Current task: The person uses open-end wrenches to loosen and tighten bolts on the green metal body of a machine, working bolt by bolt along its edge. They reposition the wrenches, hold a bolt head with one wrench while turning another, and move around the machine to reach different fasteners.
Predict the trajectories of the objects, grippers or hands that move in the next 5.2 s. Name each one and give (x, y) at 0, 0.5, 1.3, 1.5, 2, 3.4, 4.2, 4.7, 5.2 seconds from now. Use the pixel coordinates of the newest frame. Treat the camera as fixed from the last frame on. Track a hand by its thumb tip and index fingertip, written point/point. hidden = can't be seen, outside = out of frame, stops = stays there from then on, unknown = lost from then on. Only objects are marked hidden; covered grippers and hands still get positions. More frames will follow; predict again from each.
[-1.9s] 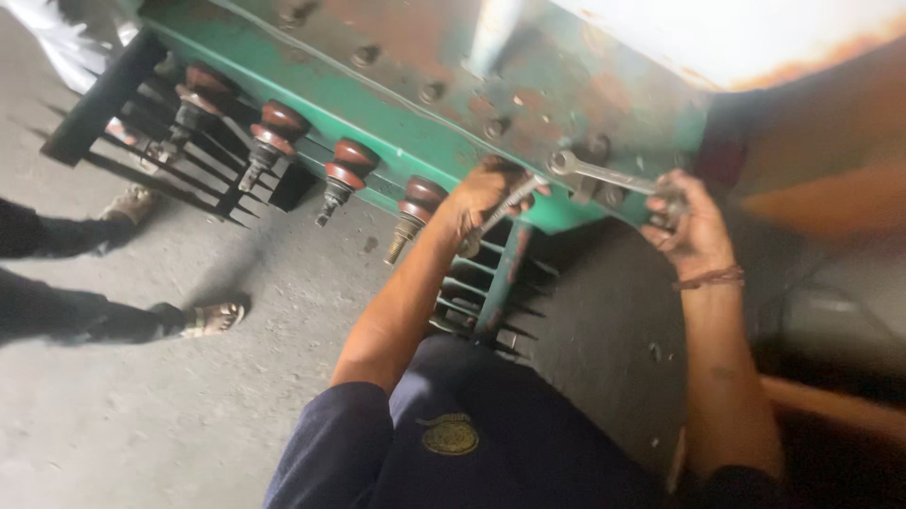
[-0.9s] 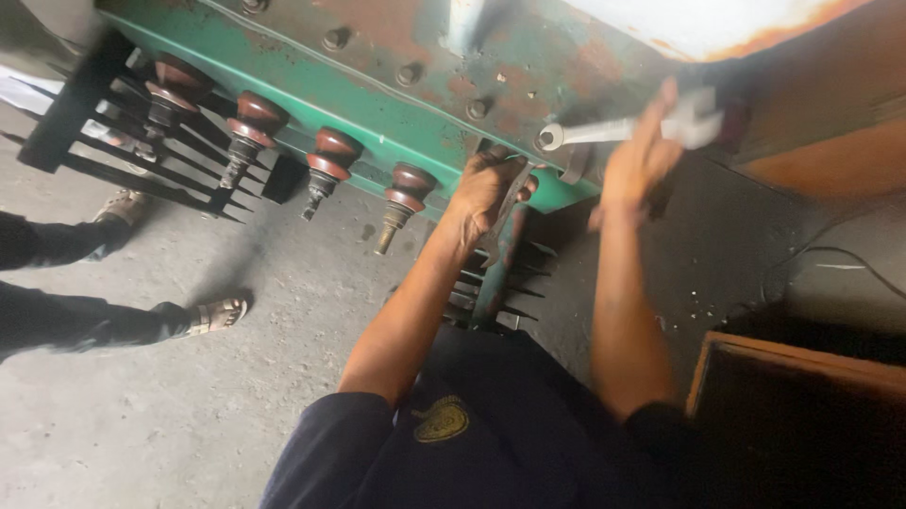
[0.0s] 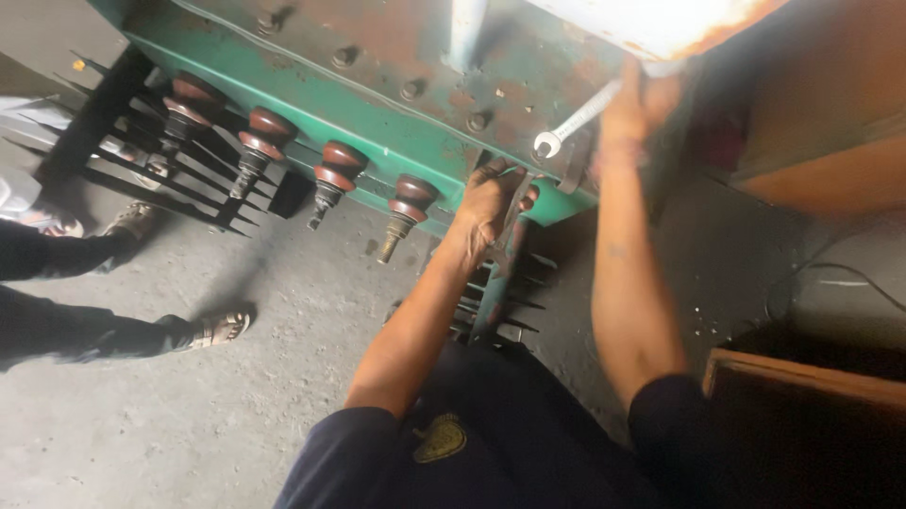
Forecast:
large silver open-end wrench: (600, 102) (589, 193) (622, 179) (624, 177) (616, 161) (506, 77) (616, 158) (614, 165) (533, 65)
darker steel open-end wrench: (511, 223) (507, 224) (518, 232) (520, 231) (520, 227) (508, 243) (522, 223) stops
left hand: (523, 170)/(529, 164) (521, 172)/(528, 171) (537, 158)/(535, 158) (538, 159)/(535, 157) (534, 158)/(531, 162) (523, 160)/(532, 149) (534, 154)/(530, 157) stops
right hand: (632, 36)/(657, 33) (614, 182)/(623, 178) (719, 166)/(686, 158) (713, 170)/(680, 163) (712, 157)/(694, 134) (468, 49)/(497, 59) (711, 141)/(675, 152) (711, 153)/(675, 156) (495, 13)/(517, 24)

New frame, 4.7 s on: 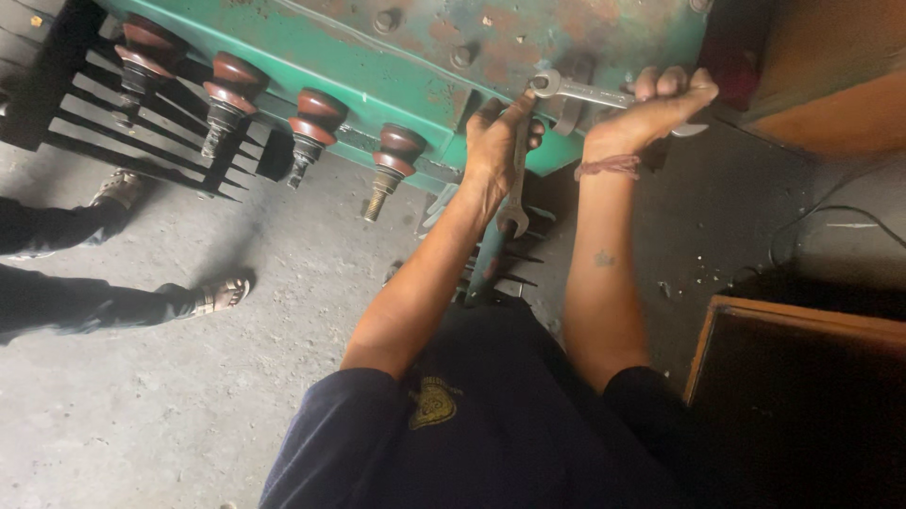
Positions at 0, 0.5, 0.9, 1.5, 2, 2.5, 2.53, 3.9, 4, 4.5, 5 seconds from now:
large silver open-end wrench: (617, 100) outside (626, 101) (554, 139) outside (520, 142) (537, 135) (690, 120) (694, 99) (792, 126) (535, 128)
darker steel open-end wrench: (518, 175) (519, 169) (520, 169) (513, 177) (516, 165) (508, 186) (509, 188) (526, 157) (525, 155) (530, 161) (518, 152)
left hand: (530, 93)/(528, 101) (529, 98)/(526, 92) (528, 98)/(528, 102) (526, 102)/(529, 107) (525, 93)/(526, 100) (505, 99)/(519, 99) (508, 104)/(517, 100) (525, 102)/(532, 106) (530, 103)/(537, 106) (531, 103)/(538, 106) (536, 101)/(547, 110)
right hand: (727, 81)/(686, 87) outside (682, 59)/(677, 67) (523, 125)/(549, 121) outside (470, 187)/(472, 175) (506, 164)/(508, 160) (695, 151)/(642, 169) (733, 131)/(660, 162) (727, 155)/(667, 150) (559, 171)/(562, 144)

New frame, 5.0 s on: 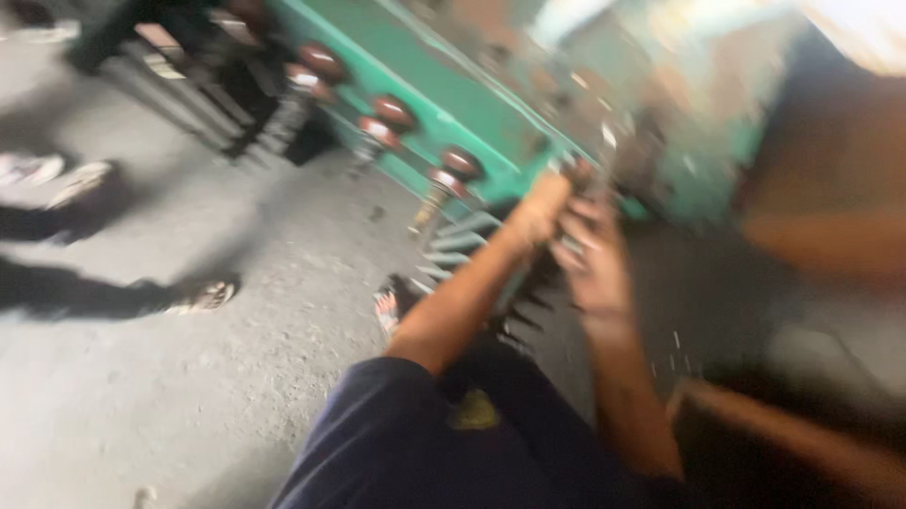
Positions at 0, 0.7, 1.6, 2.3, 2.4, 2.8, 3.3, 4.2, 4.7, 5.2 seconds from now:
large silver open-end wrench: (597, 191) (615, 188) (696, 260) (694, 274) (697, 272) (707, 289) (750, 345) (716, 317) (704, 307) (713, 319)
darker steel open-end wrench: (558, 205) (578, 194) (588, 213) (584, 215) (584, 216) (529, 228) (416, 25) (591, 255) (606, 235) (629, 234)
left hand: (586, 164)/(594, 175) (593, 149)/(603, 150) (581, 160)/(583, 155) (587, 157)/(592, 163) (586, 152)/(590, 171) (558, 173)/(543, 190) (459, 39)/(465, 1) (569, 185)/(580, 190) (609, 204)/(609, 190) (611, 189)/(598, 179)
right hand: (612, 234)/(617, 211) (639, 184)/(613, 184) (701, 286)/(689, 275) (699, 289)/(681, 283) (701, 286)/(681, 283) (709, 303)/(679, 305) (730, 367)/(691, 362) (742, 302)/(717, 316) (734, 297)/(710, 307) (742, 316)/(724, 321)

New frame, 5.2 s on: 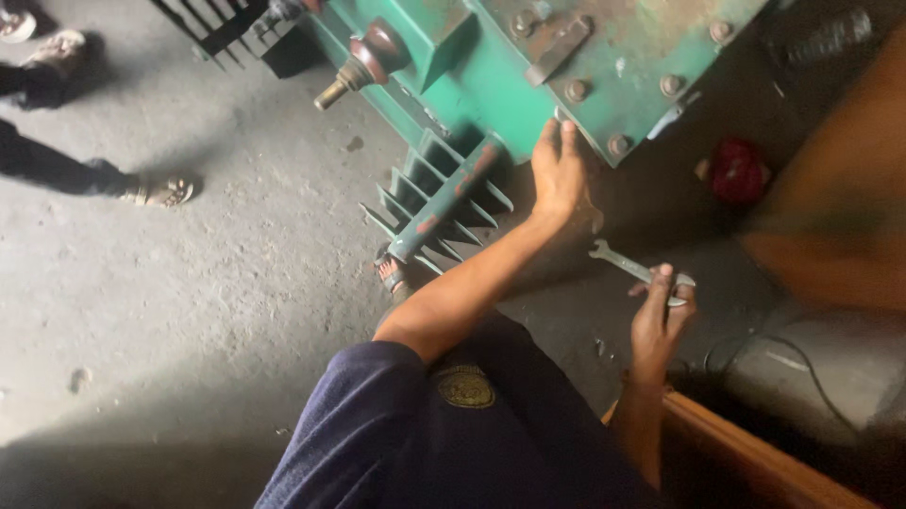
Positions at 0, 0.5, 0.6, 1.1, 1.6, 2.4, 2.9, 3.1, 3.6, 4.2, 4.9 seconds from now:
large silver open-end wrench: (640, 271) (666, 202) (651, 180) (606, 166) (592, 175) (638, 107) (525, 98) (610, 156) (506, 96) outside (516, 32)
darker steel open-end wrench: (578, 173) (544, 174) (536, 172) (539, 181) (532, 186) (521, 181) (514, 184) (522, 180) (519, 179) (531, 147) (531, 142)
left hand: (564, 116)/(556, 108) (557, 108)/(566, 112) (555, 111)/(566, 129) (591, 110)/(573, 95) (587, 108)/(555, 108) (588, 104)/(573, 106) (555, 106)/(557, 114) (562, 102)/(563, 114) (554, 104)/(560, 101) (552, 87)/(562, 83) (550, 85)/(558, 76)
right hand: (668, 270)/(652, 277) (720, 246)/(691, 229) (708, 217)/(682, 203) (629, 212)/(615, 199) (678, 230)/(664, 215) (798, 30)/(771, 59) (437, 100)/(467, 67) (612, 158)/(633, 169) (438, 85)/(460, 69) outside (442, 33)/(481, 24)

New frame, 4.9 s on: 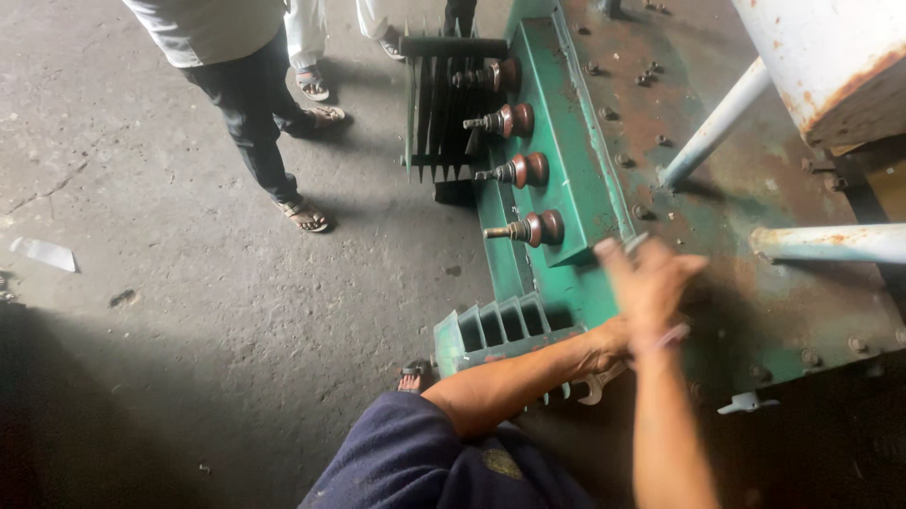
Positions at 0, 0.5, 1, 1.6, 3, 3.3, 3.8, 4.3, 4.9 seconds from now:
large silver open-end wrench: (658, 280) (719, 294) (761, 347) (766, 348) (739, 288) (823, 334) (691, 388) outside (610, 272)
darker steel open-end wrench: (623, 362) (619, 368) (622, 370) (620, 370) (613, 386) (612, 384) (622, 390) (628, 392) (666, 375)
rusty hex bolt: hidden (684, 329) (687, 332) (687, 331) hidden (691, 346) stops
left hand: (660, 329)/(669, 326) (658, 328)/(668, 324) (660, 326)/(668, 323) (661, 325)/(671, 324) (653, 342)/(655, 332) (657, 345)/(662, 346) (654, 344)/(655, 361) (656, 352)/(667, 363) (654, 326)/(671, 339)
right hand: (605, 252)/(634, 261) (735, 239)/(743, 254) (822, 333)/(830, 352) (825, 335)/(809, 348) (729, 283)/(717, 291) (813, 337)/(769, 340) (704, 413)/(679, 431) outside/(755, 493) (604, 306)/(598, 318)

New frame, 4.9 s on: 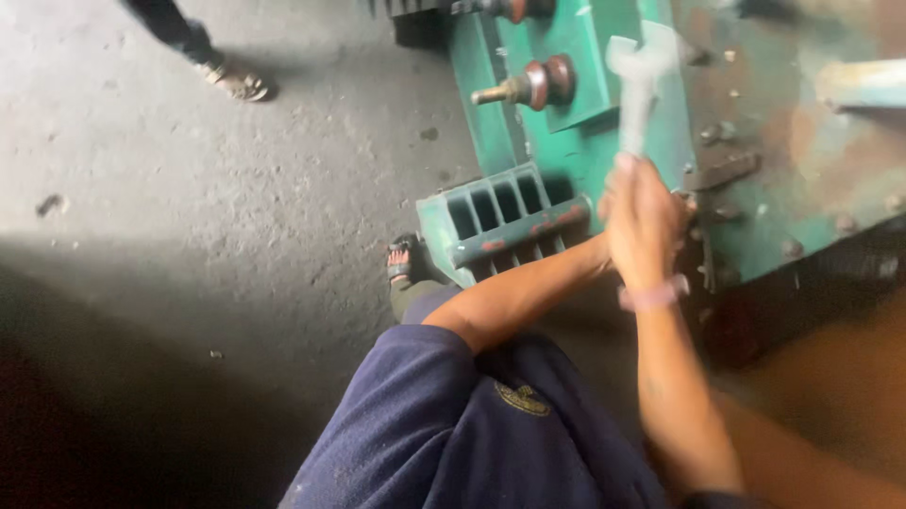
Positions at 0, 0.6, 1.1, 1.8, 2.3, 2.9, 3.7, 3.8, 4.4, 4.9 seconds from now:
large silver open-end wrench: (633, 127) (674, 135) (728, 114) (714, 107) (700, 106) (703, 109) (705, 107) (707, 104) (712, 99) (722, 86)
darker steel open-end wrench: (677, 240) (655, 269) (649, 272) (620, 257) (589, 251) (623, 259) (605, 246) (613, 242) (599, 234) outside
left hand: (670, 186)/(687, 201) (702, 212)/(705, 224) (663, 210)/(670, 226) (642, 205)/(651, 216) (642, 193)/(655, 202) (646, 201)/(658, 195) (641, 201)/(642, 210) (652, 199)/(653, 205) (641, 181)/(639, 193) outside
right hand: (622, 173)/(612, 186) (681, 157)/(673, 181) (734, 126)/(713, 144) (719, 122)/(705, 149) (704, 123)/(689, 146) (712, 118)/(696, 139) (714, 120)/(696, 145) (716, 121)/(698, 141) (717, 111)/(694, 139) (725, 106)/(697, 141)

